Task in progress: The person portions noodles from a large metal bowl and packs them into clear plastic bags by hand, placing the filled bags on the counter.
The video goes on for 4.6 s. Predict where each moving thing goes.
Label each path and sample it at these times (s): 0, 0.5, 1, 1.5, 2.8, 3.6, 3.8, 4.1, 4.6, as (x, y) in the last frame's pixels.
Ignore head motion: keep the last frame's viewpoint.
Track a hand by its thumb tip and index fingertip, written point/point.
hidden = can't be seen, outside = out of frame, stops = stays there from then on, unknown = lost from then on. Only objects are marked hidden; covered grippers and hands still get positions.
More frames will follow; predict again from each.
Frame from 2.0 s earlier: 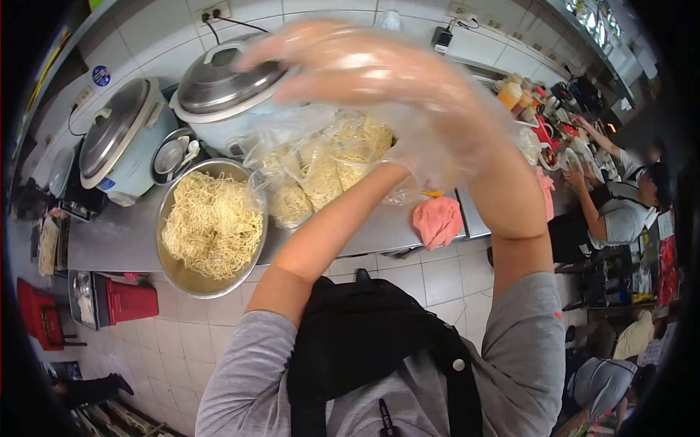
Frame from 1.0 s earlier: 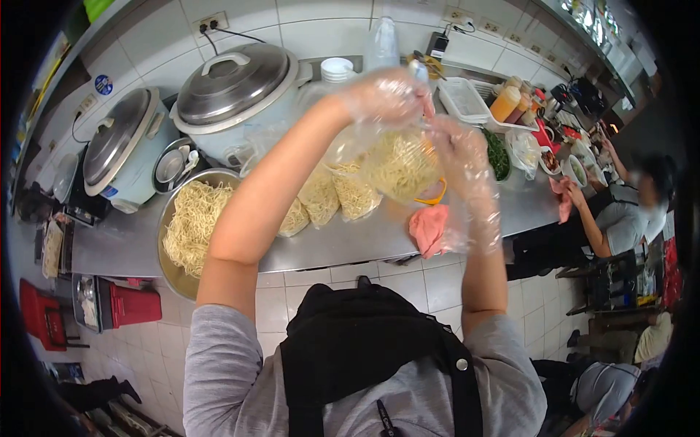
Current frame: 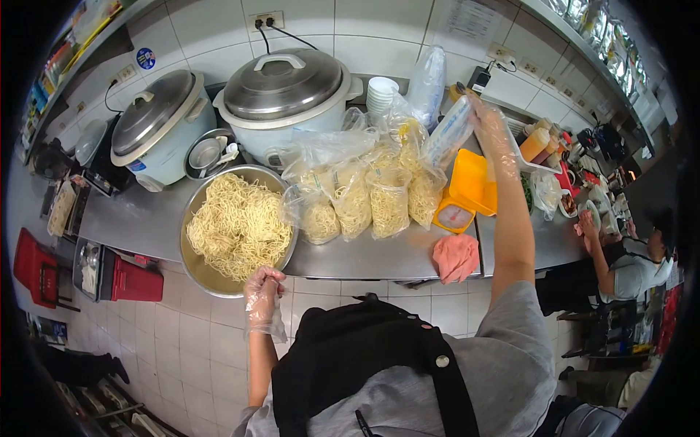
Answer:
clear plastic bag of noodles: hidden (488, 132) (403, 110) (214, 208) (161, 267) (164, 278) (164, 275) (164, 280) (164, 285)
handful of yellow noodles: hidden hidden hidden hidden (217, 201) (162, 173) (170, 174) (218, 202) (188, 188)
left hand: (274, 276)/(279, 275) (281, 271)/(289, 270) (287, 252)/(258, 219) (204, 241)/(199, 230) (170, 288)/(152, 272) (173, 299)/(155, 284) (172, 297)/(154, 282) (173, 301)/(156, 287) (172, 305)/(155, 290)
right hand: (470, 115)/(468, 94) (486, 87)/(487, 85) (395, 44)/(391, 36) (242, 161)/(252, 136) (220, 217)/(203, 196) (152, 153)/(148, 145) (164, 166)/(156, 152) (229, 202)/(214, 189) (191, 175)/(174, 159)

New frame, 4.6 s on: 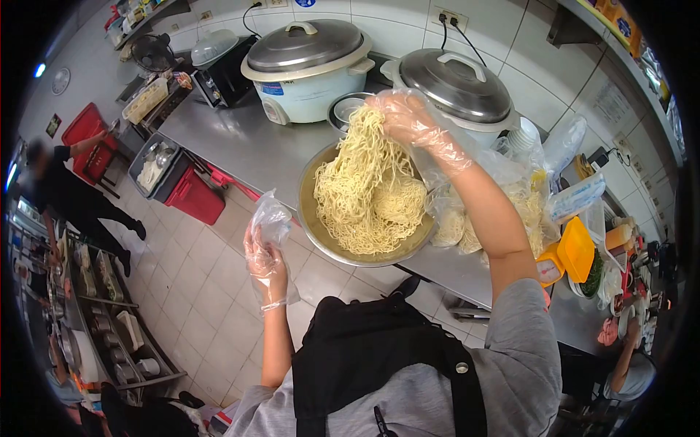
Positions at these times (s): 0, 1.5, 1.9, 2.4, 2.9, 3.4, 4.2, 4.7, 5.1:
clear plastic bag of noodles: (271, 219) (269, 218) (269, 218) (278, 212) (293, 195) (325, 157) (385, 174) (380, 180) (405, 125)
handful of yellow noodles: (366, 137) (381, 63) (408, 53) (371, 143) (379, 199) (387, 205) (395, 198) (387, 181) (419, 126)
left hand: (269, 243)/(258, 220) (266, 244)/(256, 221) (266, 244)/(257, 220) (274, 239)/(265, 215) (287, 220)/(281, 195) (319, 179)/(316, 150) (382, 197)/(404, 169) (381, 189)/(390, 151) (401, 108)/(393, 72)
right hand: (378, 126)/(363, 101) (389, 16)/outside (391, 5)/outside (388, 152)/(374, 128) (388, 208)/(380, 183) (390, 220)/(384, 190) (403, 184)/(396, 176) (394, 188)/(391, 177) (390, 207)/(391, 181)

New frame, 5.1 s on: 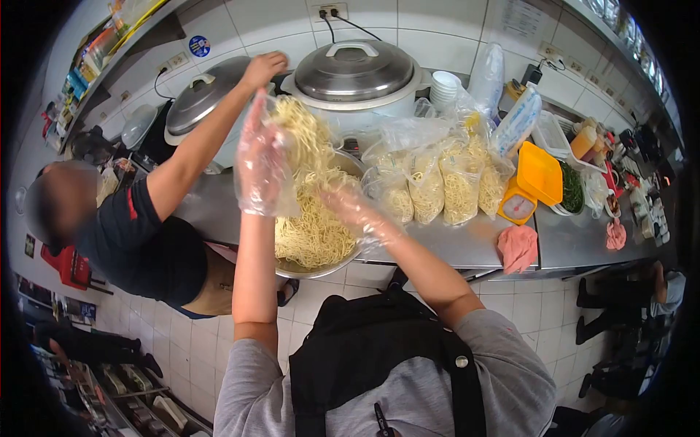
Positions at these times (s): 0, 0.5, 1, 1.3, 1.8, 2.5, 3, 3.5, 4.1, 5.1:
clear plastic bag of noodles: (287, 137) (294, 107) (334, 159) (338, 156) (343, 93) (403, 84) (495, 68) (568, 173) (562, 176) (558, 175)
handful of yellow noodles: (300, 131) (308, 108) (339, 144) (354, 161) (355, 100) (408, 88) (491, 72) hidden hidden hidden
left hand: (272, 124)/(260, 94) (277, 96)/(268, 64) (331, 147)/(350, 124) (323, 128)/(336, 109) (317, 57)/(331, 36) (382, 30)/(394, 11) (497, 21)/(499, 5) (566, 141)/(573, 129) (554, 153)/(556, 142) (555, 154)/(556, 148)
right hand: (329, 211)/(321, 187) (346, 204)/(359, 173) (335, 149)/(331, 135) (337, 136)/(347, 112) (363, 116)/(358, 117) (392, 39)/(402, 21) (539, 69)/(534, 72) (583, 151)/(579, 143) (580, 173)/(580, 159) (525, 226)/(524, 224)

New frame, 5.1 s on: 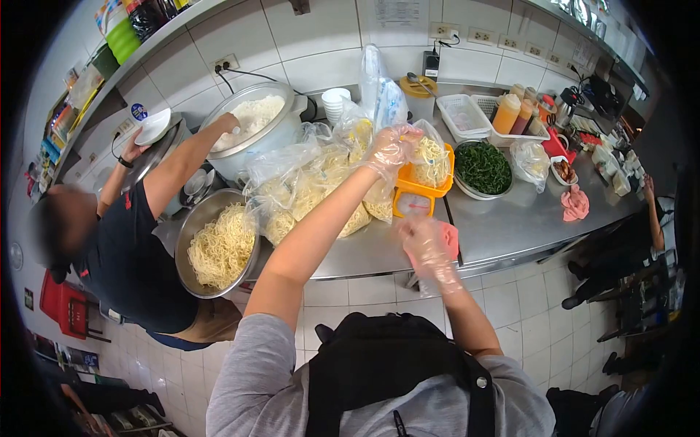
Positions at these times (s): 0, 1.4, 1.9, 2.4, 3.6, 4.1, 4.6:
clear plastic bag of noodles: (429, 160) (421, 156) (419, 154) (414, 154) (414, 154) (414, 154) (425, 155)
small clump of yellow noodles: hidden hidden hidden hidden (190, 190) (329, 58) (433, 112)
left hand: (416, 138)/(420, 131) (418, 136)/(422, 121) (391, 143)/(389, 119) (231, 253)/(224, 246) (221, 252)/(221, 251) (247, 216)/(234, 200) (415, 141)/(420, 121)
right hand: (404, 225)/(403, 223) (435, 169)/(446, 158) (425, 132)/(426, 126) (408, 162)/(408, 156) (182, 190)/(184, 189) (325, 63)/(319, 63) (437, 104)/(431, 101)

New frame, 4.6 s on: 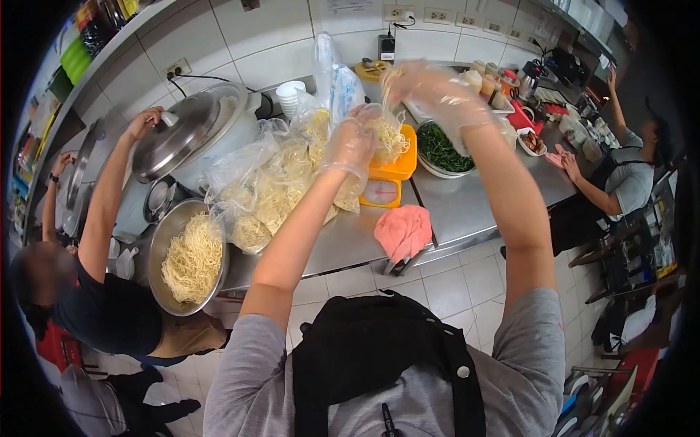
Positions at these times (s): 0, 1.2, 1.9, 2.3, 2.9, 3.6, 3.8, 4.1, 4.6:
small clump of yellow noodles: hidden hidden hidden hidden hidden (172, 257) (151, 245) (169, 240) (161, 214)
left hand: (374, 125)/(378, 104) (370, 118)/(379, 99) (379, 130)/(379, 111) (372, 132)/(373, 108) (227, 216)/(215, 201) (179, 254)/(175, 259) (154, 239)/(153, 243) (183, 244)/(176, 237) (190, 271)/(185, 257)
right hand: (394, 84)/(388, 81) (396, 125)/(396, 117) (411, 156)/(416, 140) (406, 155)/(410, 146) (416, 127)/(421, 125) (341, 184)/(343, 179) (268, 202)/(267, 195) (183, 247)/(172, 231) (160, 211)/(159, 208)

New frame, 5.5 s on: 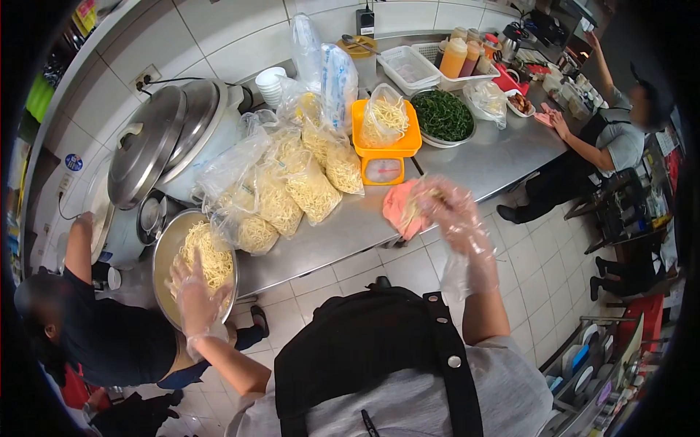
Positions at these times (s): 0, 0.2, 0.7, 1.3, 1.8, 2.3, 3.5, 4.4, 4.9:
clear plastic bag of noodles: (384, 117) (384, 117) (386, 118) (393, 115) (388, 115) (369, 147) (334, 209) (342, 201) (334, 203)
small clump of yellow noodles: (413, 205) (433, 127) hidden hidden hidden hidden hidden hidden hidden
left hand: (228, 285)/(194, 244) (306, 226)/(292, 182) (376, 100)/(374, 84) (381, 104)/(378, 91) (382, 109)/(386, 93) (354, 114)/(363, 83) (166, 197)/(158, 193) (212, 243)/(186, 233) (249, 283)/(224, 266)
right hand: (417, 192)/(411, 192) (439, 119)/(431, 115) (385, 109)/(375, 103) (399, 141)/(401, 110) (402, 134)/(411, 124) (377, 117)/(369, 106) (328, 192)/(329, 189) (333, 183)/(335, 168) (315, 182)/(316, 158)

